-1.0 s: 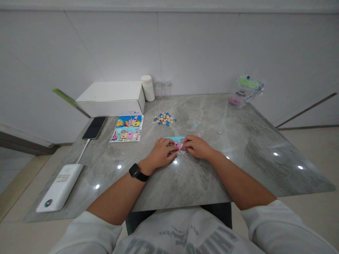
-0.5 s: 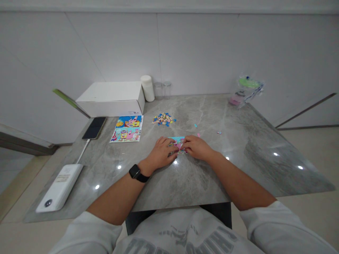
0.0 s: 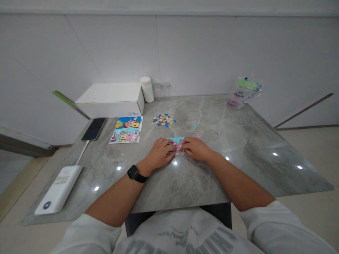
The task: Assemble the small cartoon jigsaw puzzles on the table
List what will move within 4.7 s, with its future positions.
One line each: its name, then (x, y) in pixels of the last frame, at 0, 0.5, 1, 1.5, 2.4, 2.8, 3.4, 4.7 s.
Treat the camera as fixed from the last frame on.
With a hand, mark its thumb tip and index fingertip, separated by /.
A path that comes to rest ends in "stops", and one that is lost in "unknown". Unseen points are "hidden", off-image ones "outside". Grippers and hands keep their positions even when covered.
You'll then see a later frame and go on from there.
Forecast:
whitish puzzle piece: (218, 133) (218, 133) (218, 133) (222, 131) (198, 131) (196, 132) (183, 133) (181, 137)
left hand: (175, 154)/(177, 150) (160, 155)/(160, 143) (163, 153)/(164, 142) (162, 142)/(163, 139) (163, 142)/(164, 138) (164, 143)/(165, 139) (181, 152)/(182, 147) (184, 160)/(185, 154)
right hand: (186, 149)/(180, 151) (185, 152)/(182, 146) (186, 149)/(182, 144) (221, 130)/(219, 129) (198, 133)/(196, 130) (197, 133)/(197, 132) (184, 133)/(183, 134) (183, 140)/(180, 139)

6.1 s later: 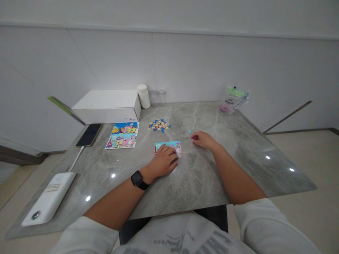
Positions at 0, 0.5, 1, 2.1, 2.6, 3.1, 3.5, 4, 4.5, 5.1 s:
pink puzzle piece: (192, 139) (189, 140) (179, 143) (172, 150) (172, 151) (172, 151) (172, 151) hidden hidden hidden
left hand: (178, 163)/(179, 160) (168, 145)/(170, 140) (166, 155)/(169, 151) (169, 164)/(172, 159) (170, 164)/(173, 159) (170, 164)/(173, 160) (170, 164)/(173, 160) (161, 152)/(164, 146) (157, 159)/(157, 146) (156, 150)/(158, 147)
right hand: (193, 141)/(192, 140) (190, 141)/(188, 142) (180, 145)/(179, 145) (175, 152)/(172, 153) (174, 153)/(173, 154) (173, 152)/(172, 152) (174, 152)/(173, 152) (181, 142)/(180, 142) (181, 153)/(179, 149) (190, 136)/(188, 134)

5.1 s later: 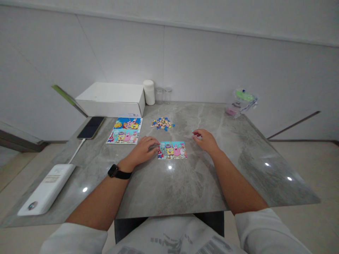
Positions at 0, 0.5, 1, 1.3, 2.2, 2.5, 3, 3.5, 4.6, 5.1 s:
turquoise puzzle piece: (193, 133) (193, 132) (183, 130) (176, 137) (164, 149) (163, 150) (163, 149) (163, 150) hidden hidden
left hand: (159, 149)/(160, 146) (156, 143)/(158, 143) (156, 143)/(157, 142) (160, 149)/(161, 144) (163, 156)/(161, 148) (163, 156)/(160, 148) (163, 156)/(160, 149) (162, 156)/(160, 149) (159, 152)/(159, 146) (158, 157)/(159, 149)
right hand: (194, 137)/(192, 134) (195, 133)/(193, 132) (185, 132)/(183, 131) (178, 139)/(176, 140) (168, 153)/(165, 153) (167, 152)/(165, 152) (166, 152)/(164, 152) (165, 153)/(165, 152) (184, 141)/(183, 140) (186, 157)/(184, 152)

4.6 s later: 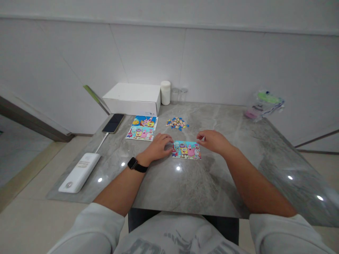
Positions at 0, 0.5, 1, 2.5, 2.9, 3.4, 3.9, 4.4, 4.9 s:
assembled cartoon jigsaw puzzle: (186, 150) (186, 150) (200, 151) (228, 135) stops
left hand: (173, 150)/(174, 144) (173, 155)/(174, 147) (186, 156)/(188, 150) (219, 138)/(219, 134) (216, 135)/(218, 132) (177, 131)/(181, 125) (172, 143)/(175, 142) (160, 137)/(157, 133) (148, 137)/(145, 135)
right hand: (198, 142)/(198, 141) (200, 158)/(197, 153) (213, 159)/(210, 155) (242, 142)/(238, 138) (245, 142)/(242, 137) (245, 134)/(243, 130) (187, 140)/(184, 139) (175, 135)/(173, 134) (154, 127)/(153, 125)

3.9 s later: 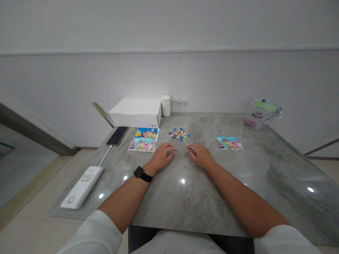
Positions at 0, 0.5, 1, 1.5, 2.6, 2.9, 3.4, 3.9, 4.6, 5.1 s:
dark blue cartoon picture card: (147, 133) (147, 133) (148, 133) (150, 122) (144, 147) (145, 146) stops
turquoise and pink cartoon picture card: (143, 145) (143, 145) (142, 145) (143, 139) (147, 133) stops
left hand: (174, 153)/(177, 152) (162, 148)/(159, 144) (150, 148)/(148, 146) (158, 149)/(152, 145) (148, 142)/(146, 138) (148, 142)/(147, 138) (144, 138)/(144, 133) (157, 140)/(160, 137) (178, 136)/(178, 132) (180, 144)/(182, 138)
right hand: (189, 150)/(186, 149) (177, 145)/(175, 144) (156, 138)/(155, 136) (164, 124)/(162, 123) (152, 155)/(151, 154) (152, 155)/(152, 153) (153, 154)/(152, 153) (175, 142)/(173, 141) (179, 134)/(177, 131) (191, 141)/(188, 138)

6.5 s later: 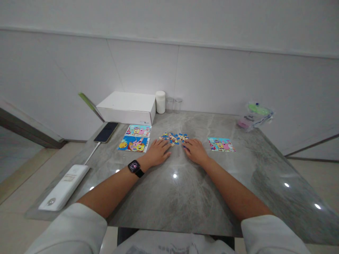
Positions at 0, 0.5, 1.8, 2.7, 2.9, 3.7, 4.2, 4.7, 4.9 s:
blue puzzle piece: hidden (188, 148) (181, 156) (185, 156) stops
left hand: (170, 153)/(172, 145) (173, 157)/(175, 155) (172, 159)/(175, 157) (167, 149)/(169, 146) (171, 146)/(173, 143) (168, 142)/(168, 142) (161, 140)/(160, 137) (159, 137)/(158, 139) (158, 138)/(158, 137)
right hand: (185, 149)/(181, 144) (191, 150)/(189, 147) (182, 158)/(182, 155) (186, 152)/(185, 151) (190, 144)/(188, 142) (183, 144)/(182, 144) (185, 140)/(183, 139) (188, 138)/(186, 137) (184, 140)/(183, 138)

